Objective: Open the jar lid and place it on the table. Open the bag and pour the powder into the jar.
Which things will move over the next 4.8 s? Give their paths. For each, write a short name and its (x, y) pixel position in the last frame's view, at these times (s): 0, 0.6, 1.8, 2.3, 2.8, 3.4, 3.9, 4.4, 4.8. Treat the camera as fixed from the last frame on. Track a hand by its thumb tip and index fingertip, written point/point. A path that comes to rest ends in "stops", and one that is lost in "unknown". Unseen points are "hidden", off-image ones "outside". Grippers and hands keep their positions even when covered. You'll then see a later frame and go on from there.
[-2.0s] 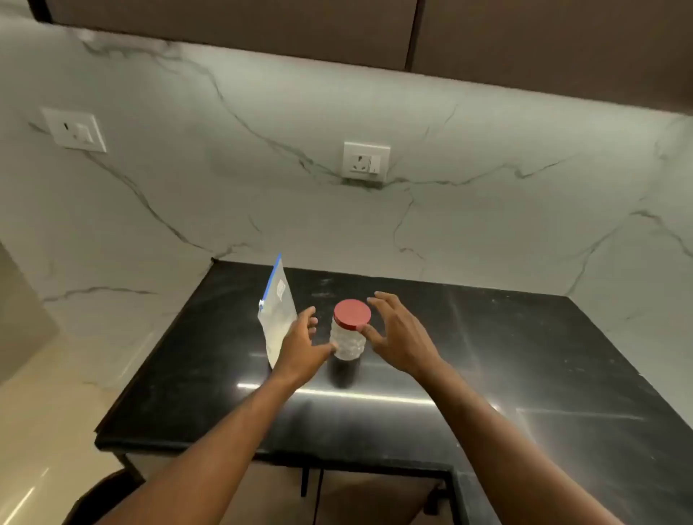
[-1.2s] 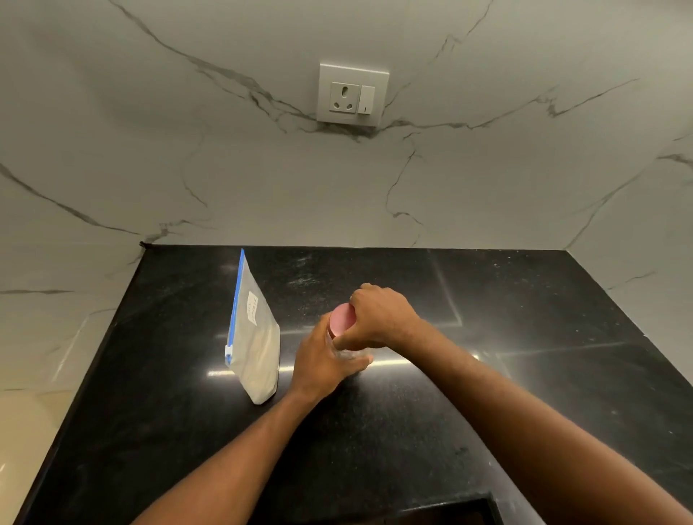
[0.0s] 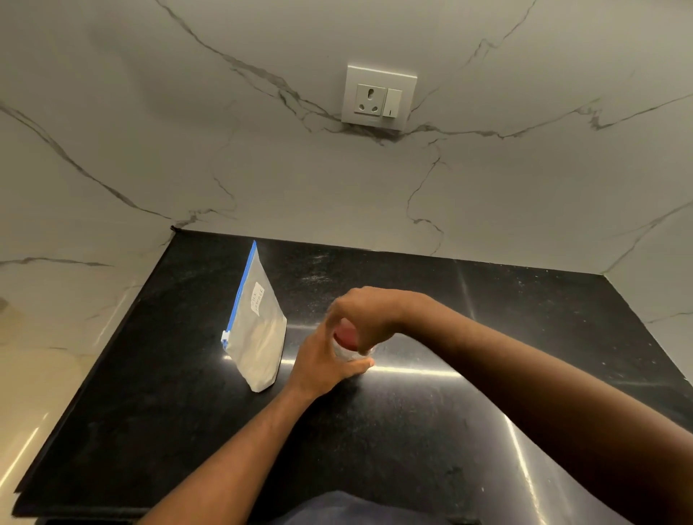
red jar lid: (348, 333) (360, 311) hidden (410, 349) stops
clear bag with blue zipper: (256, 322) (256, 322) (256, 322) (258, 340) (256, 328) (251, 332) (254, 332) (252, 330) (257, 332)
left hand: (376, 361)/(349, 314) (375, 361)/(349, 315) (298, 377)/(287, 370) (231, 351)/(222, 347) (225, 359)/(218, 353) (219, 291)/(227, 295) (238, 305)/(243, 304) (212, 302)/(210, 296) (229, 292)/(233, 291)
right hand: (357, 349)/(328, 329) (366, 332)/(333, 294) (279, 323)/(262, 314) (226, 334)/(202, 334) (260, 258)/(244, 254) (241, 285)/(243, 295) (246, 293)/(245, 303) (272, 287)/(266, 303) (273, 294)/(271, 307)

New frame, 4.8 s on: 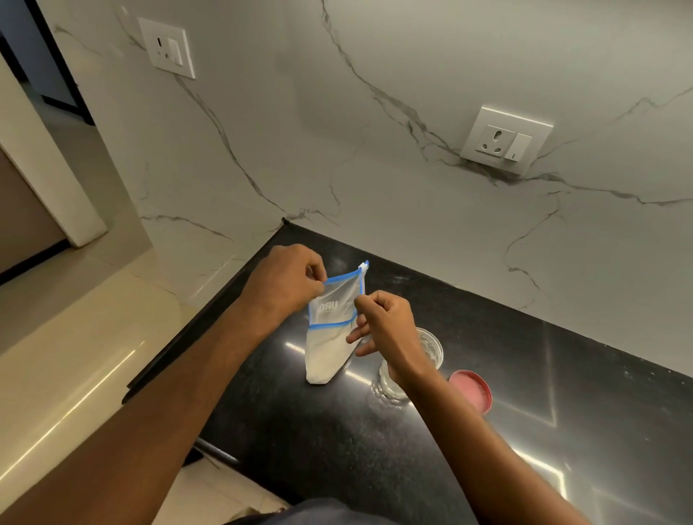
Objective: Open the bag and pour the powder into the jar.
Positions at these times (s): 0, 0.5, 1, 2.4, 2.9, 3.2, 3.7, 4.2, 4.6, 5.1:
clear bag with blue zipper: (334, 326) (337, 320) (441, 258) (503, 345) (497, 346) (495, 336) (498, 357) (497, 358) (486, 342) (482, 332)
left hand: (319, 284)/(323, 284) (362, 267)/(353, 283) (488, 191)/(459, 211) (447, 300)/(450, 307) (431, 305)/(431, 317) (471, 336)/(422, 271) (555, 331)/(559, 331) (550, 335)/(552, 323) (418, 323)/(418, 309) (415, 319)/(426, 302)
right hand: (356, 297)/(350, 308) (354, 303)/(356, 308) (494, 286)/(475, 298) (608, 348)/(634, 334) (597, 340)/(615, 336) (591, 341)/(601, 335) (584, 359)/(606, 339) (554, 370)/(563, 372) (559, 359)/(562, 352) (550, 342)/(547, 332)

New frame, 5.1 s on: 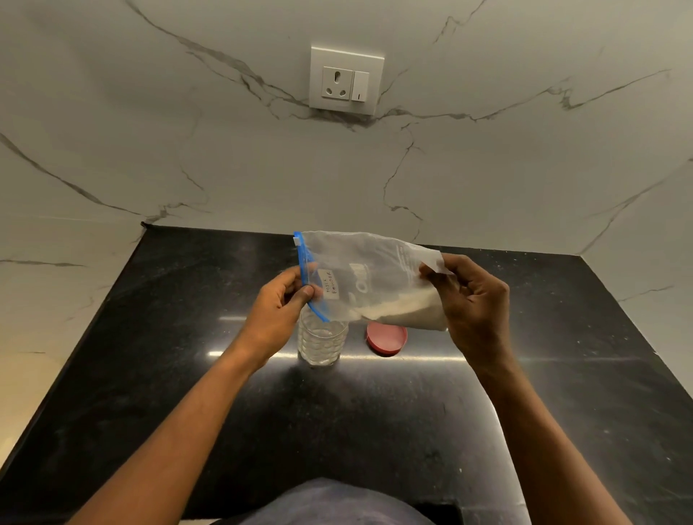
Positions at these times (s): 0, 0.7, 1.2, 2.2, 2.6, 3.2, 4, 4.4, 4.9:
right hand: (429, 268)/(424, 260) (425, 266)/(421, 260) (420, 266)/(415, 258) (414, 262)/(414, 255) (409, 256)/(410, 251) (408, 248)/(410, 244) (420, 233)/(423, 231) (425, 229)/(429, 239) (424, 230)/(427, 246)

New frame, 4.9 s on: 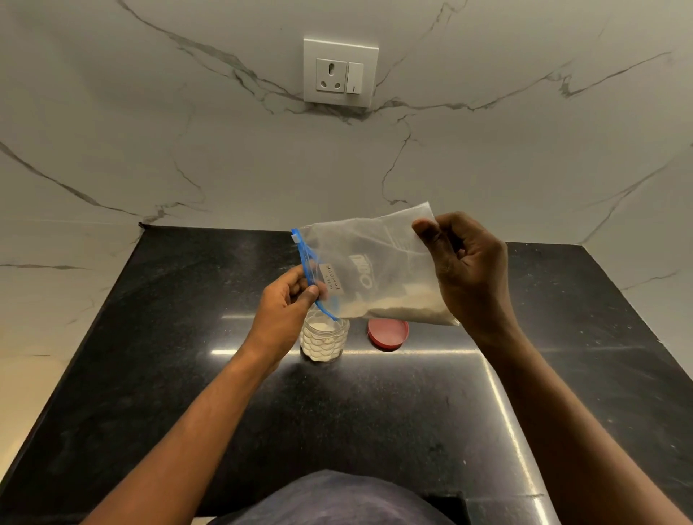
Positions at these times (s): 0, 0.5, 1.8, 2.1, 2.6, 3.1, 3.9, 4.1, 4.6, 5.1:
clear bag with blue zipper: (375, 267) (375, 265) (383, 267) (377, 267) (366, 262) (367, 260) (366, 259) (365, 259) (361, 261) (359, 260)
right hand: (422, 223)/(425, 240) (421, 221)/(421, 237) (431, 225)/(429, 240) (425, 224)/(424, 236) (404, 213)/(406, 227) (404, 211)/(406, 223) (398, 205)/(403, 222) (397, 204)/(400, 219) (388, 205)/(390, 217) (382, 201)/(388, 222)

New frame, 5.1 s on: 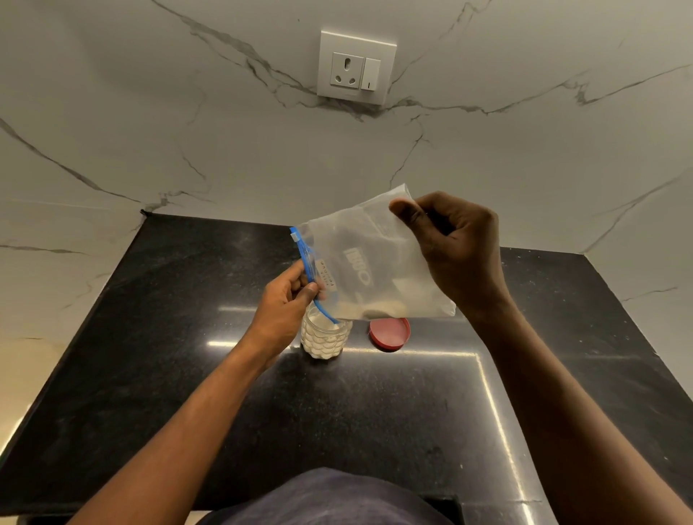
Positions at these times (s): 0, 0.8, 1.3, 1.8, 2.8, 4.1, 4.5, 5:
clear bag with blue zipper: (369, 260) (364, 269) (348, 260) (350, 282) (341, 266) (334, 276) (342, 273) (339, 268)
left hand: (312, 285)/(322, 261) (306, 289)/(314, 265) (303, 292)/(310, 272) (308, 294)/(312, 274) stops
right hand: (399, 202)/(402, 224) (429, 293)/(426, 293) (419, 268)/(416, 262) (397, 284)/(400, 273) (385, 269)/(384, 262) (365, 242)/(353, 236) (349, 240)/(366, 227) (373, 276)/(378, 269)

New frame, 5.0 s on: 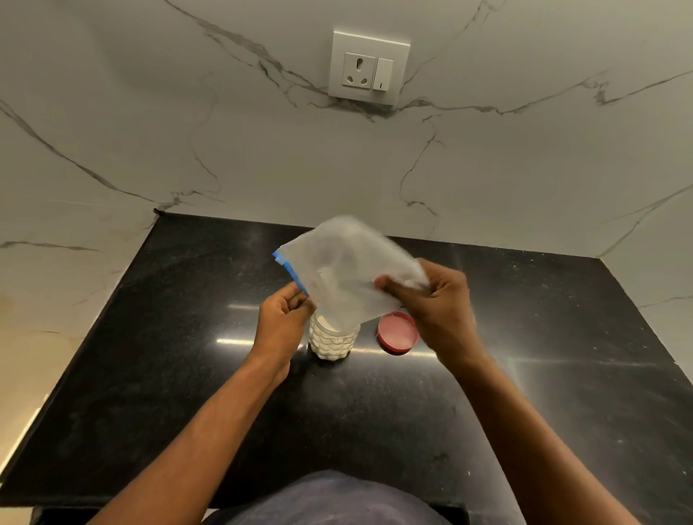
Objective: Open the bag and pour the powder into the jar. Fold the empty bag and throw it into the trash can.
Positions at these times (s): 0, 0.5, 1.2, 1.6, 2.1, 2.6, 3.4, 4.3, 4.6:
clear bag with blue zipper: (348, 271) (357, 269) (373, 250) (389, 269) (397, 323) (398, 321) (418, 315) (373, 306) (379, 276)
left hand: (315, 300)/(320, 280) (317, 296)/(318, 278) (317, 281)/(316, 266) (324, 263)/(328, 257) (373, 255)/(380, 253) (417, 249)/(421, 246) (356, 258)/(364, 262) (348, 322)/(356, 287) (324, 295)/(343, 273)
right hand: (383, 280)/(387, 273) (398, 266)/(401, 260) (449, 249)/(443, 256) (437, 291)/(442, 286) (419, 224)/(412, 227) (416, 250)/(413, 248) (465, 240)/(460, 239) (421, 296)/(409, 288) (430, 313)/(408, 298)

